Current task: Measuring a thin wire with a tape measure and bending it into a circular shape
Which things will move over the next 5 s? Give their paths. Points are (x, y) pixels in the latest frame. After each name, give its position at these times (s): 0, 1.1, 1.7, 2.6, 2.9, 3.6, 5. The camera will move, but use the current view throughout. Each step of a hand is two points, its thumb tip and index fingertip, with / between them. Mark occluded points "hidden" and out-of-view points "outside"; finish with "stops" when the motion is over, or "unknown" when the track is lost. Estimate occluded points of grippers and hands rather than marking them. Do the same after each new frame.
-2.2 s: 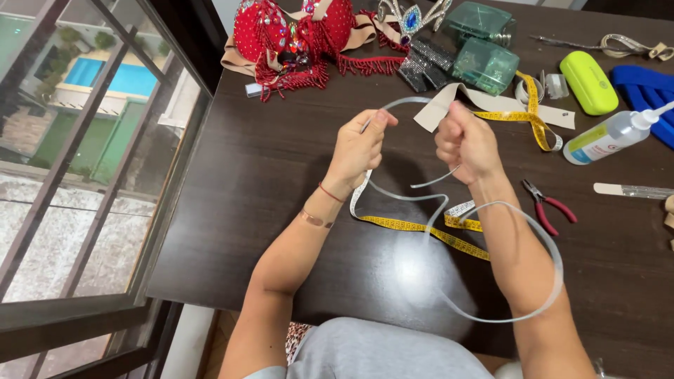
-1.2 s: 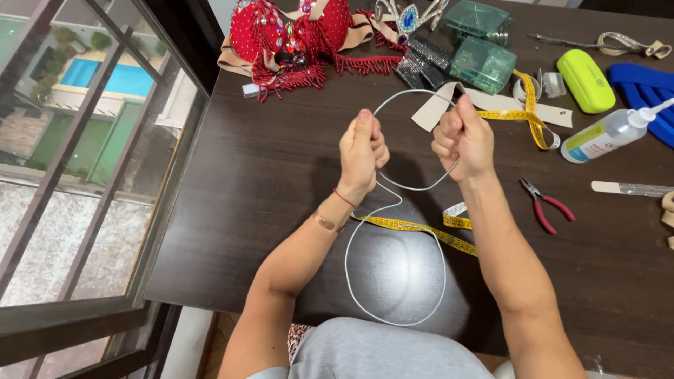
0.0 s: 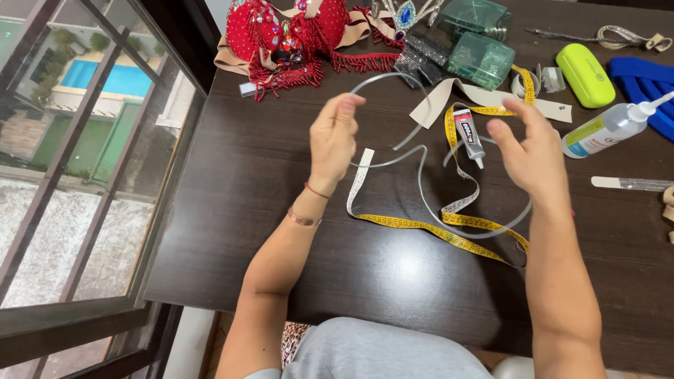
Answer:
thin silver wire: (424, 148) (414, 123) (419, 126) (412, 124) (409, 124) (411, 126) (415, 122)
left hand: (348, 103)/(362, 102) (418, 117)/(413, 132) (420, 131)/(421, 139) (413, 134)/(414, 135) (412, 132)/(413, 133) (395, 102)/(402, 102) (402, 134)/(403, 139)
right hand: (495, 123)/(505, 100) (533, 95)/(557, 82) (450, 93)/(439, 108) (418, 133)/(418, 129) (416, 143)/(415, 139) (418, 136)/(412, 139) (423, 130)/(416, 131)

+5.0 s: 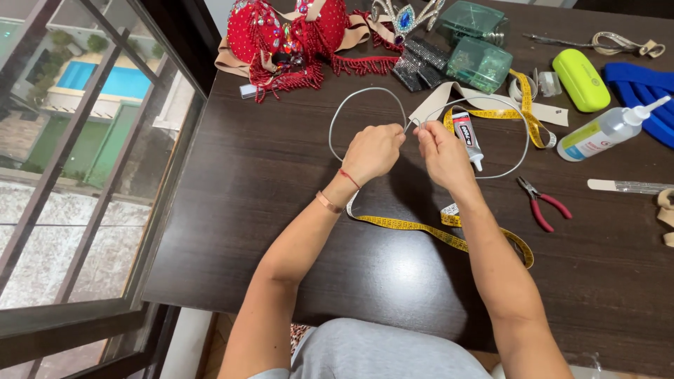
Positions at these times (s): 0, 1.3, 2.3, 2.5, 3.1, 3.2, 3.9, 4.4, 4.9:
thin silver wire: (415, 123) (415, 125) (422, 134) (416, 137) (420, 149) (421, 154) (471, 220) (484, 234) (473, 233)
left hand: (402, 135)/(403, 141) (400, 139)/(401, 147) (360, 126)/(353, 99) (335, 113)/(346, 96) (327, 135)/(335, 115) (327, 142)/(335, 121) (370, 197)/(383, 174) (382, 213)/(394, 190) (377, 218)/(387, 196)
right hand: (424, 132)/(416, 133) (420, 147)/(424, 157) (426, 157)/(422, 153) (420, 162)/(416, 154) (427, 180)/(440, 172) (437, 185)/(444, 174) (499, 271)/(499, 266) (593, 347)/(596, 356) (547, 352)/(541, 356)

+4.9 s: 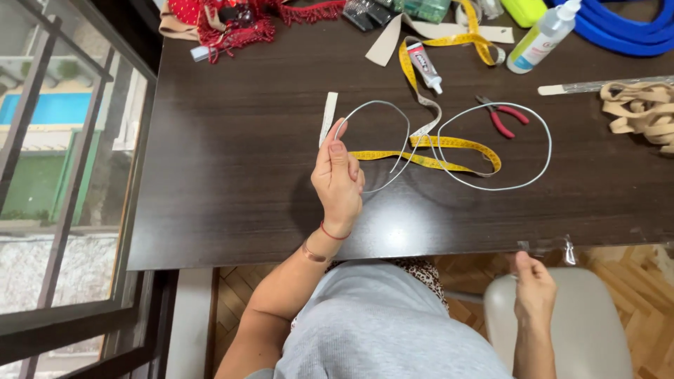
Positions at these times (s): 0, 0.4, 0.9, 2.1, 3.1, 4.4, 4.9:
thin silver wire: (425, 138) (420, 140) (373, 122) (375, 126) (372, 130) (367, 65) (379, 66)
piece of clear adhesive tape: (523, 247) (535, 239) hidden (383, 106) (372, 102) (439, 98) (430, 45)
left hand: (334, 144)/(341, 124) (332, 142)/(337, 121) (294, 109)/(300, 96) (381, 114)/(377, 110) (365, 115)/(356, 122) (334, 64)/(340, 65) (347, 90)/(356, 86)
right hand: (522, 253)/(518, 258) (534, 243)/(529, 248) (451, 92)/(429, 102) (407, 111)/(395, 116) (375, 122)/(374, 89) (446, 110)/(452, 83) (405, 64)/(455, 30)

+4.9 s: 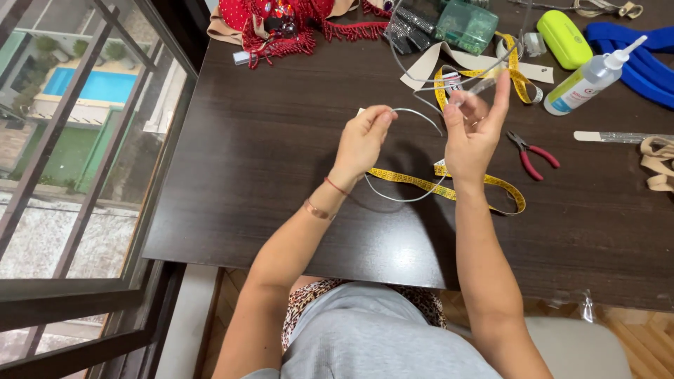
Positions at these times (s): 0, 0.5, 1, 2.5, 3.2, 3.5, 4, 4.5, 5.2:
thin silver wire: (423, 98) (414, 106) (407, 115) (408, 111) (404, 104) (404, 106) (407, 108) (404, 105) (401, 100)
piece of clear adhesive tape: (479, 86) (477, 85) (462, 89) (455, 91) (472, 95) (449, 145) (444, 151) (435, 146) (423, 141)
left hand: (387, 116)/(397, 113) (397, 123)/(405, 127) (391, 122)/(404, 126) (408, 118)/(407, 121) (405, 111)/(404, 115) (408, 113)/(405, 118) (412, 115)/(409, 121) (408, 113)/(408, 113) (402, 106)/(402, 109)
right hand: (450, 101)/(507, 76) (428, 113)/(493, 78) (418, 123)/(473, 83) (416, 123)/(466, 86) (457, 119)/(459, 106) (446, 139)/(448, 137) (439, 147)/(446, 139) (438, 138)/(444, 138) (431, 148)/(436, 116)

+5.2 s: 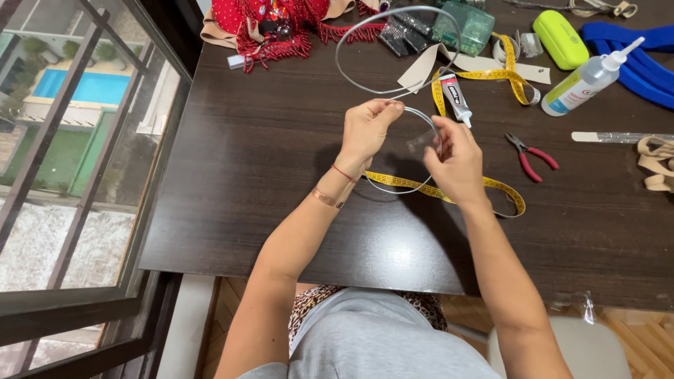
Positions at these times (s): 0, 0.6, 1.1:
piece of clear adhesive tape: (422, 142) (438, 142) (443, 140)
right hand: (430, 150)/(435, 118) (445, 123)/(444, 126) (436, 131)/(427, 143)

